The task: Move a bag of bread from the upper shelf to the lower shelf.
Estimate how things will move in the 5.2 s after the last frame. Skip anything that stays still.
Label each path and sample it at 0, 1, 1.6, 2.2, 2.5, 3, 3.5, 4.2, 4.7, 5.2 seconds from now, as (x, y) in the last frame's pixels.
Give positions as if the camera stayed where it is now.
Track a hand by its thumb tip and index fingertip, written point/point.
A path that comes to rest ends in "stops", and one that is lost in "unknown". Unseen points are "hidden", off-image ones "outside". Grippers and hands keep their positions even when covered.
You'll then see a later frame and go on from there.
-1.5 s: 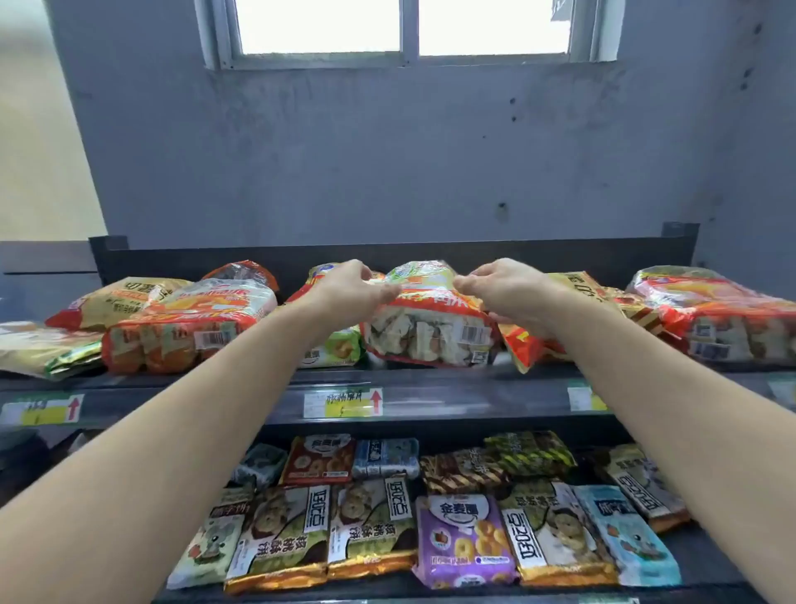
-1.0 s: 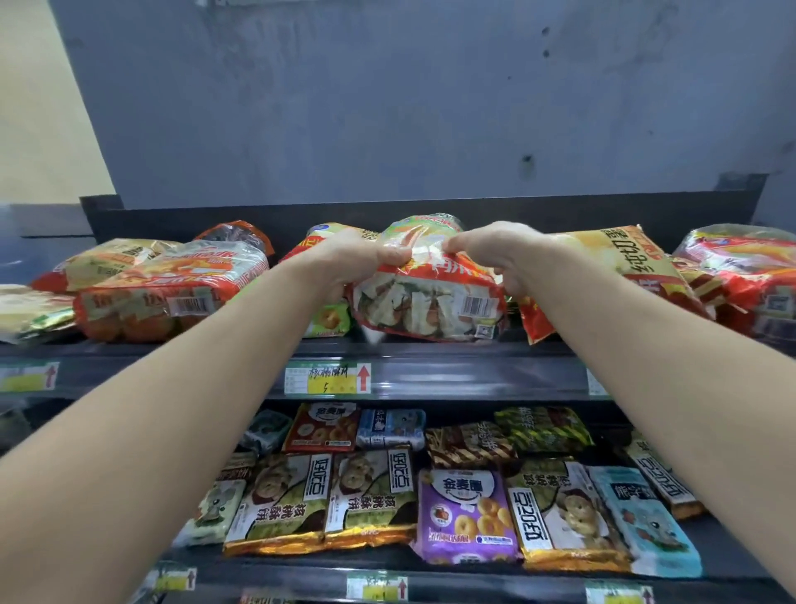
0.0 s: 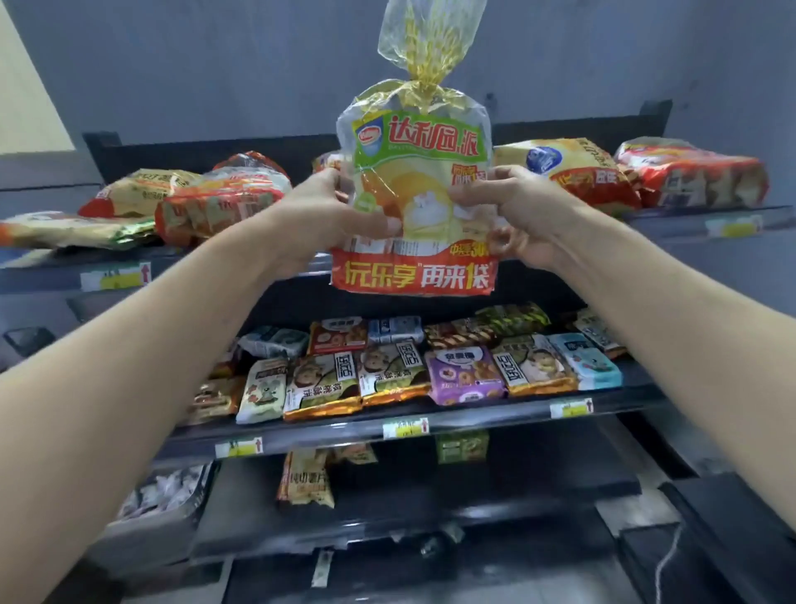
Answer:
green-label bread bag: (417, 187) (413, 338) (384, 328) (346, 316) (336, 314) (355, 309) (382, 301) (394, 304) (389, 307) (383, 311)
small blue snack pack: (396, 330) hidden hidden (402, 323) (397, 326) (430, 323) (422, 336) (437, 335) (447, 328) (447, 328)
left hand: (402, 228)/(381, 193) (397, 385)/(380, 327) (371, 362)/(365, 342) (341, 343)/(322, 320) (330, 342)/(314, 318) (349, 329)/(332, 309) (376, 318)/(362, 301) (382, 317)/(372, 301) (376, 323)/(365, 315) (367, 327)/(352, 322)
right hand: (442, 195)/(458, 182) (432, 356)/(441, 321) (409, 337)/(408, 315) (388, 331)/(383, 333) (370, 337)/(369, 336) (415, 338)/(415, 331) (404, 319)/(404, 315) (410, 329)/(414, 321) (404, 337)/(405, 334) (405, 323)/(406, 327)

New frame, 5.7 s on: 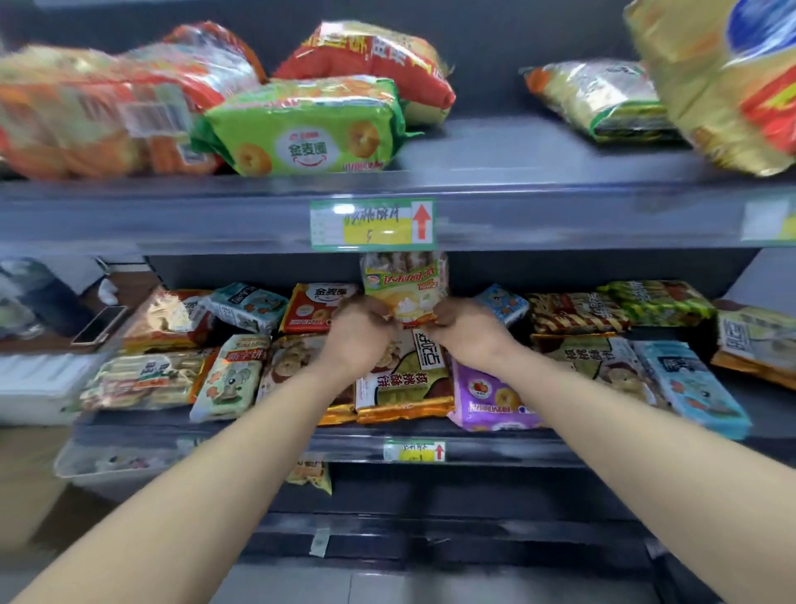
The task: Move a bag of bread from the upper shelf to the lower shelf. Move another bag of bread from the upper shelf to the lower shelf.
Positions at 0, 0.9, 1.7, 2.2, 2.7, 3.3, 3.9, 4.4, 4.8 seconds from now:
red-label bread bag: hidden hidden outside outside outside (638, 494) (437, 324) (413, 301) (412, 305)
left hand: (395, 320)/(387, 313) outside outside outside outside (553, 530)/(554, 463) (399, 361)/(380, 333) (374, 305)/(369, 309) (398, 330)/(392, 323)
right hand: (424, 324)/(430, 321) outside outside outside outside (700, 575)/(682, 527) (474, 354)/(469, 348) (433, 320)/(455, 301) (430, 344)/(426, 326)

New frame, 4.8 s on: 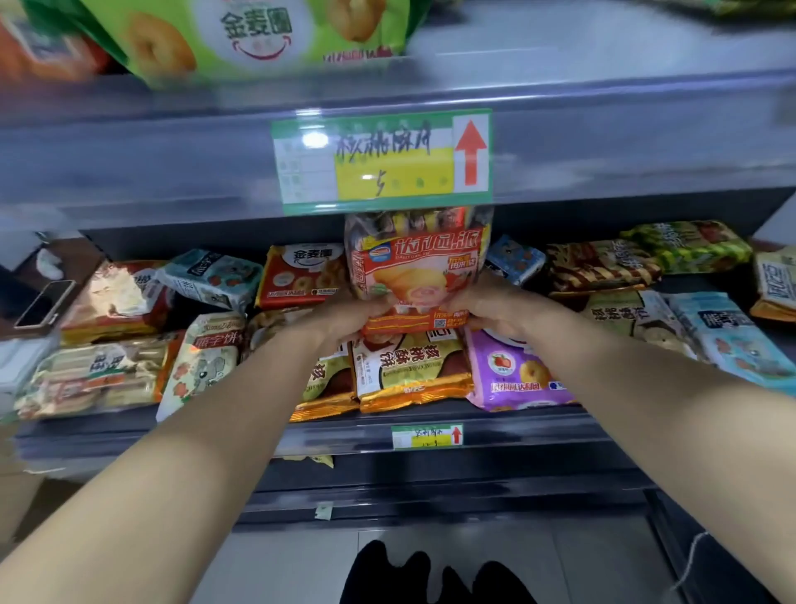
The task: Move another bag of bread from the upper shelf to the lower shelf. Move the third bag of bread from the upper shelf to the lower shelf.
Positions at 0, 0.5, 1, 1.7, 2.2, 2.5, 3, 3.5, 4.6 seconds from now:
red-label bread bag: (417, 268) (415, 264) (404, 248) (414, 236) (412, 238) (413, 239) (407, 244) stops
left hand: (402, 300)/(392, 290) (401, 281)/(385, 284) (386, 246)/(374, 283) (378, 279)/(359, 268) (366, 298)/(357, 303) (377, 304)/(348, 300) (405, 304)/(398, 303) (551, 317)/(526, 277) unknown
right hand: (440, 314)/(433, 292) (431, 297)/(437, 282) (424, 273)/(435, 272) (432, 281)/(433, 297) (428, 274)/(433, 298) (438, 281)/(441, 299) (448, 286)/(450, 297) (547, 323)/(548, 291) unknown

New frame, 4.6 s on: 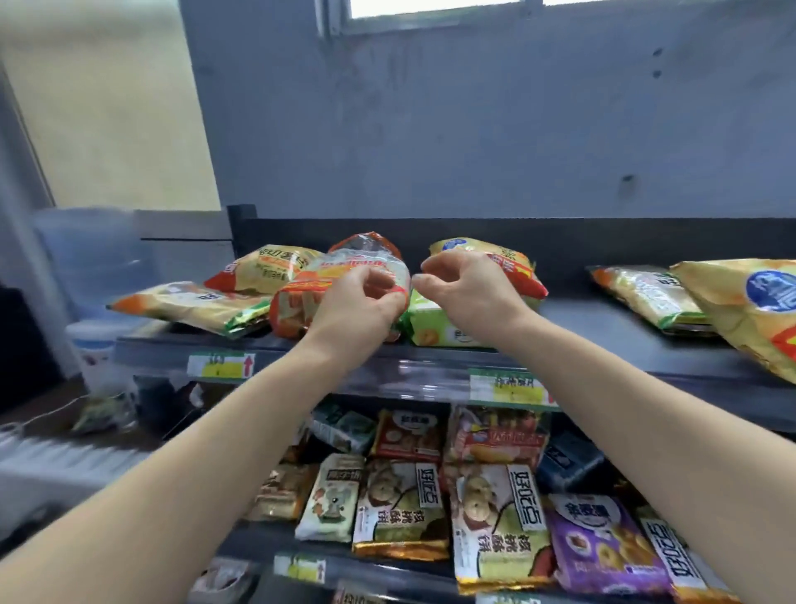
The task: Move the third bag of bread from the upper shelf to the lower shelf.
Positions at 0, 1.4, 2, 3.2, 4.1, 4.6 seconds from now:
white and orange bread bag: (333, 286) (346, 223) (469, 403) (507, 487) (438, 469) (510, 471)
stack of gold walnut cookie packs: (500, 523) (500, 523) (500, 523) (500, 523) (422, 558) (410, 520)
left hand: (402, 286)/(399, 280) (296, 257)/(274, 258) (474, 514)/(399, 432) (501, 506)/(473, 484) (433, 478)/(423, 466) (503, 491)/(478, 467)
right hand: (411, 270)/(415, 263) (334, 248)/(365, 243) (531, 489)/(556, 452) (554, 534)/(533, 507) (484, 513)/(465, 487) (551, 514)/(529, 489)

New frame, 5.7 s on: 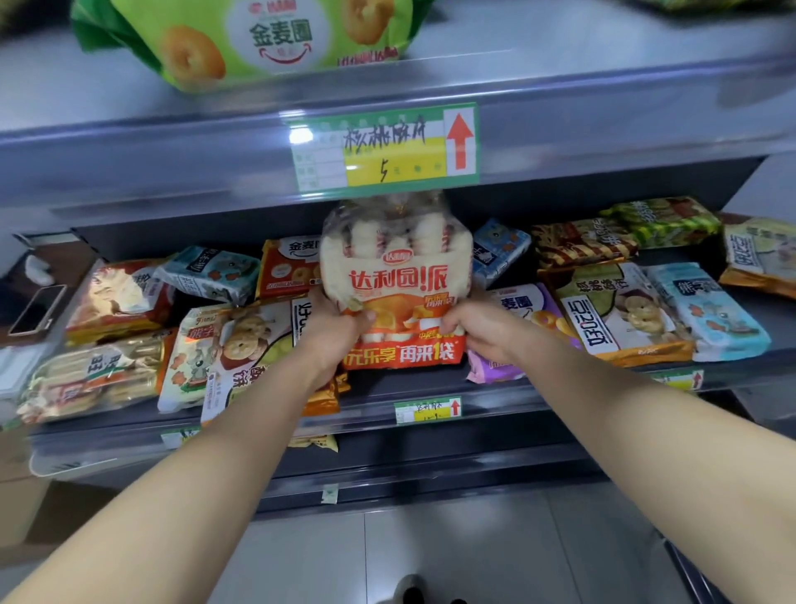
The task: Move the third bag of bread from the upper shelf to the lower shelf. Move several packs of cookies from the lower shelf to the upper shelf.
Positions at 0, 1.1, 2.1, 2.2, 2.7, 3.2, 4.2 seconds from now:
stack of gold walnut cookie packs: (271, 355) (271, 355) (277, 361) (278, 361) (279, 362) (225, 379) (122, 117)
left hand: (373, 314)/(348, 287) (356, 316)/(332, 304) (227, 368)/(218, 339) (241, 355)/(240, 321) (253, 319)/(253, 315) (141, 346)/(124, 310) unknown
right hand: (443, 340)/(428, 307) (441, 317)/(464, 297) (299, 395)/(312, 384) (300, 392)/(318, 387) (286, 391)/(298, 391) (243, 399)/(290, 354) unknown

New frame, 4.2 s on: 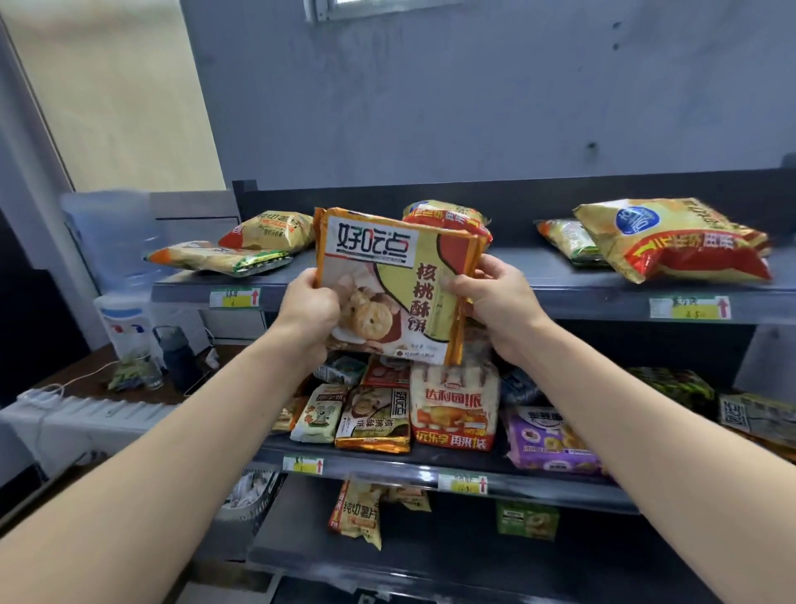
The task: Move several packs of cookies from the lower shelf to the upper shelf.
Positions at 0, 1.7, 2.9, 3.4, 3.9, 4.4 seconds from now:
stack of gold walnut cookie packs: (396, 286) (441, 214) stops
left hand: (350, 277)/(354, 271) (406, 217)/(408, 213) (440, 192)/(444, 183) (511, 265)/(519, 256) (603, 394)/(610, 389) (646, 432)/(643, 437)
right hand: (439, 279)/(442, 261) (457, 214)/(459, 214) (460, 199)/(464, 194) (520, 275)/(510, 273) (665, 406)/(648, 401) (693, 427)/(686, 421)

